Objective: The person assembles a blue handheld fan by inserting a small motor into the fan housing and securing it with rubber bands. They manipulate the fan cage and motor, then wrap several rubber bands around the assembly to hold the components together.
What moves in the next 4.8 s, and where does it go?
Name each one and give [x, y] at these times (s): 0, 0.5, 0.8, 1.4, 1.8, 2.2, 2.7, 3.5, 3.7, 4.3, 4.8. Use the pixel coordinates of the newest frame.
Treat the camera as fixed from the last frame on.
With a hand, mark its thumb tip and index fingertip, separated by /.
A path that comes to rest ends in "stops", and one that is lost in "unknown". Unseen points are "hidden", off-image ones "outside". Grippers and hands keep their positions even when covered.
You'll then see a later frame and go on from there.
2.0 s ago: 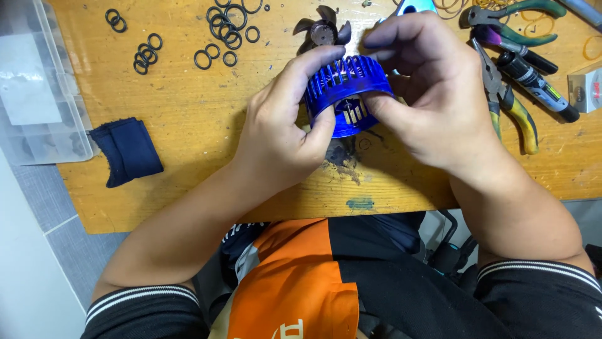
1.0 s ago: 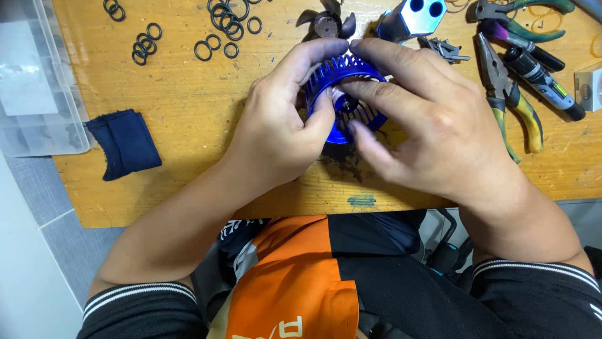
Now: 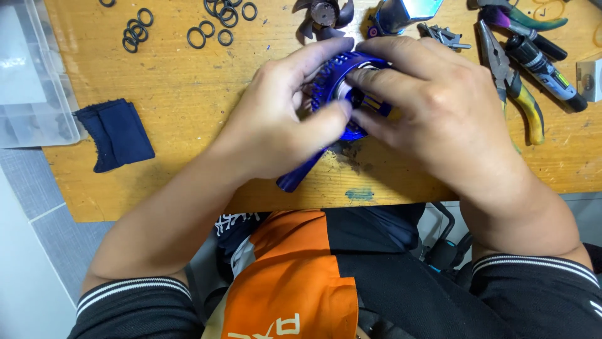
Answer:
blue handheld fan housing with motor: [342, 99] [344, 95] [341, 91] [340, 91] [339, 90] [338, 91] [337, 91] [343, 86] [322, 49] [342, 96] [363, 48]
left hand: [342, 106]/[351, 40] [332, 60]/[368, 32] [330, 51]/[370, 33] [329, 49]/[367, 26] [327, 48]/[364, 23] [326, 49]/[362, 22] [326, 47]/[361, 24] [321, 30]/[348, 19] outside [328, 42]/[365, 39] [344, 81]/[336, 16]
right hand: [347, 101]/[355, 73] [341, 114]/[363, 62] [344, 99]/[361, 59] [346, 94]/[365, 61] [344, 96]/[357, 65] [344, 91]/[355, 68] [343, 106]/[350, 62] [361, 101]/[366, 89] [432, 38]/[434, 38] [389, 86]/[382, 4] [388, 58]/outside

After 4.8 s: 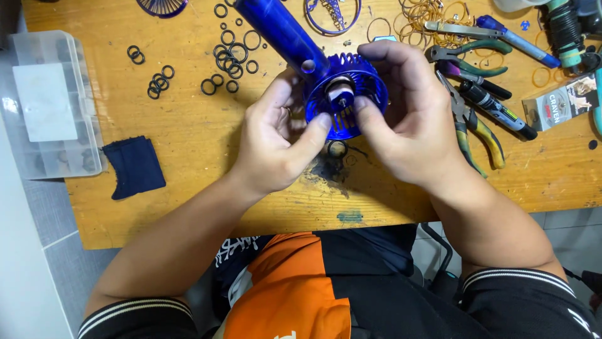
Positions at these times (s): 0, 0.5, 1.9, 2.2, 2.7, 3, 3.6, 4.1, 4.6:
blue handheld fan housing with motor: [341, 93] [335, 98] [329, 109] [330, 108] [338, 113] [340, 119] [341, 108] [338, 108] [335, 110]
left hand: [328, 118]/[320, 71] [319, 111]/[316, 78] [304, 118]/[310, 81] [305, 121]/[314, 77] [317, 139]/[324, 69] [318, 140]/[332, 80] [331, 125]/[327, 79] [322, 127]/[323, 86] [316, 127]/[323, 84]
right hand: [361, 101]/[367, 51] [361, 112]/[363, 66] [349, 110]/[347, 75] [353, 110]/[350, 81] [354, 105]/[355, 89] [352, 114]/[351, 73] [351, 95]/[359, 52] [361, 94]/[407, 41] [356, 96]/[354, 70]

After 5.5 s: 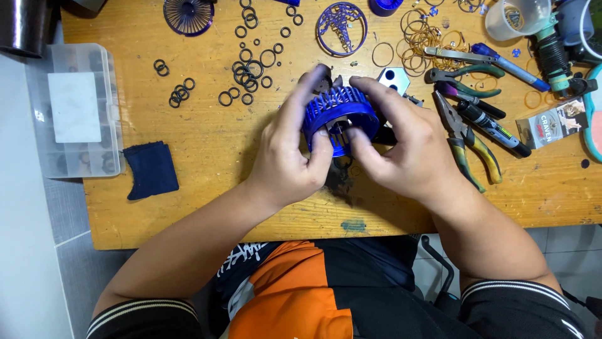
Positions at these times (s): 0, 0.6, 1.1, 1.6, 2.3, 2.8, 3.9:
blue handheld fan housing with motor: [341, 121] [343, 117] [346, 118] [345, 118] [338, 129] [339, 134] [339, 142]
left hand: [318, 132]/[316, 72] [327, 132]/[329, 83] [323, 131]/[332, 75] [322, 131]/[330, 75] [313, 138]/[332, 91] [313, 139]/[334, 93] [315, 147]/[337, 93]
right hand: [354, 132]/[357, 82] [360, 125]/[363, 90] [365, 123]/[369, 96] [367, 116]/[368, 93] [359, 126]/[357, 96] [358, 129]/[358, 106] [361, 135]/[355, 112]

